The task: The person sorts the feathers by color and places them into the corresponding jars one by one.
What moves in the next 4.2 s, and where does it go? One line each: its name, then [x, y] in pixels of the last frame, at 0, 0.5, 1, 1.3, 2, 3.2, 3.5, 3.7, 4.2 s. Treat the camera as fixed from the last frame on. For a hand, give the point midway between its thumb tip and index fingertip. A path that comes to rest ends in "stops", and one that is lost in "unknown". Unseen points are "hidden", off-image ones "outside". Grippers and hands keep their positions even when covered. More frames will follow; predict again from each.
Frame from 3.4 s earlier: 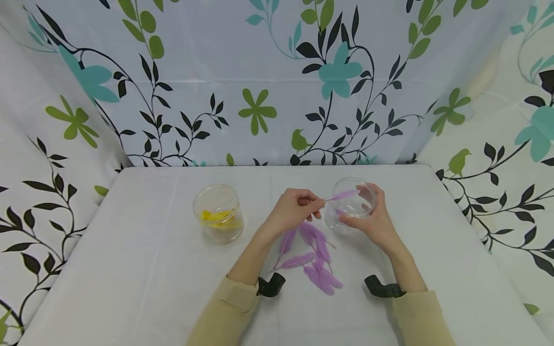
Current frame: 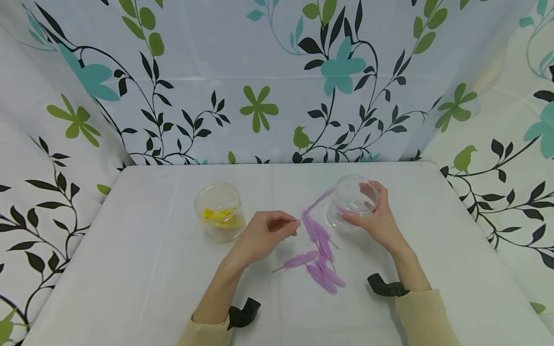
purple feather: [318, 202] [343, 197] [356, 196] [348, 210] hidden hidden hidden hidden hidden
purple feather: [300, 259] [300, 259] [300, 259] [300, 259] [300, 259] [298, 256] [298, 246] [302, 239] [315, 205]
left hand: [294, 226] [316, 217] [337, 200] [334, 202] [302, 225] [269, 271] [274, 269] [282, 263] [303, 237]

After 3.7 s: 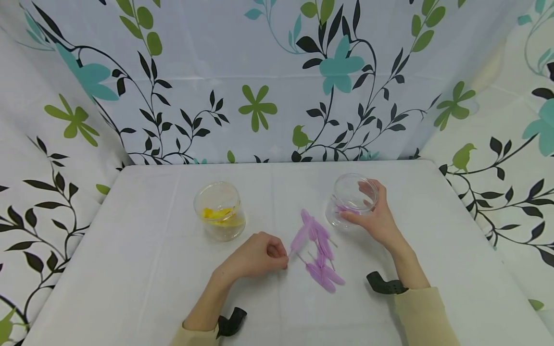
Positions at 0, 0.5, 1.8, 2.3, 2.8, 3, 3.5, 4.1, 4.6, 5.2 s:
purple feather: [301, 237] [314, 204] [355, 206] [350, 209] hidden hidden hidden hidden hidden hidden
purple feather: [320, 278] [320, 278] [320, 278] [320, 278] [320, 278] [320, 278] [320, 278] [323, 274] [325, 269] [333, 203]
left hand: [281, 262] [302, 236] [339, 205] [327, 199] [315, 219] [309, 228] [297, 243] [293, 256] [294, 250] [300, 207]

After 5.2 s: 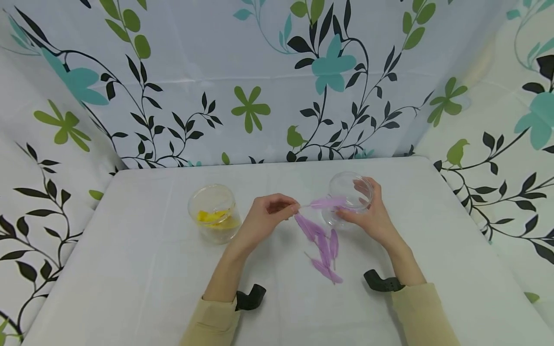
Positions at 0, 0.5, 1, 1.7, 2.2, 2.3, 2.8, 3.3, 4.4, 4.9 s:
purple feather: [327, 203] [343, 194] [346, 205] hidden hidden hidden hidden hidden hidden hidden
purple feather: [325, 271] [325, 271] [325, 271] [325, 271] [325, 271] [325, 271] [324, 269] [326, 263] [340, 187] [348, 187]
left hand: [295, 208] [315, 189] [328, 191] [310, 228] [304, 245] [302, 248] [300, 256] [300, 251] [312, 194] [324, 194]

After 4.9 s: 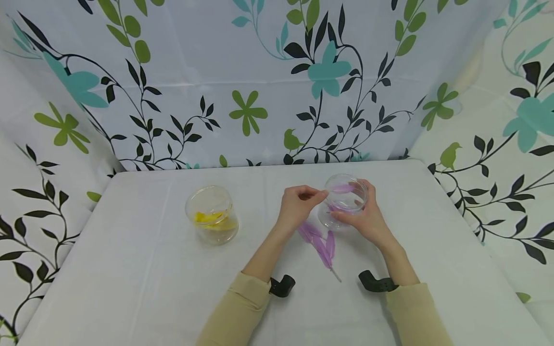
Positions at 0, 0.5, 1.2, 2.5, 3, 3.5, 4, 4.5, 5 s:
purple feather: [344, 188] [341, 206] hidden hidden hidden hidden hidden hidden hidden
purple feather: [323, 253] [323, 253] [323, 253] [313, 241] [323, 215] [334, 184] [335, 200] hidden hidden
left hand: [320, 195] [318, 201] [315, 231] [338, 268] [320, 208] [311, 167] [320, 186] [308, 199] [307, 233]

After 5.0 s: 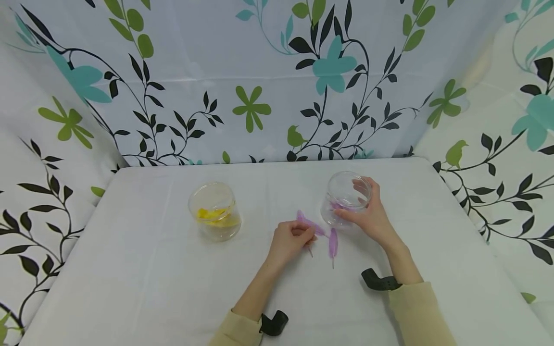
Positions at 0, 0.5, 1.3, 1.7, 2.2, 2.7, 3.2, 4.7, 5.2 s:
purple feather: [303, 229] [303, 228] [307, 222] [312, 208] [331, 186] [344, 198] [343, 204] hidden hidden
left hand: [310, 231] [301, 252] [300, 248] [308, 236] [316, 208] [327, 196] [328, 193] [327, 263] [324, 266]

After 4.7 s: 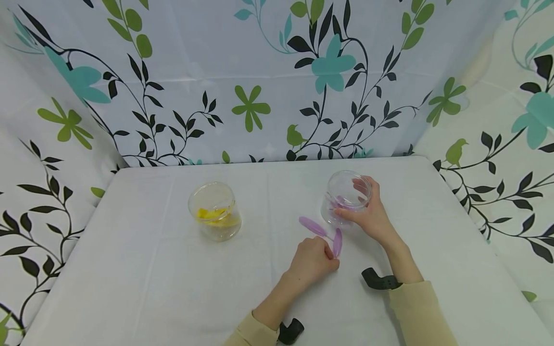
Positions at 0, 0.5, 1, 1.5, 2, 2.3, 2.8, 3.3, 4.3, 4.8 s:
purple feather: [338, 243] [338, 246] [323, 223] [327, 206] [341, 187] [347, 189] [347, 202] hidden hidden hidden
left hand: [327, 261] [324, 265] [314, 248] [317, 228] [327, 210] [334, 208] [334, 204] [323, 206] [326, 245] [300, 242]

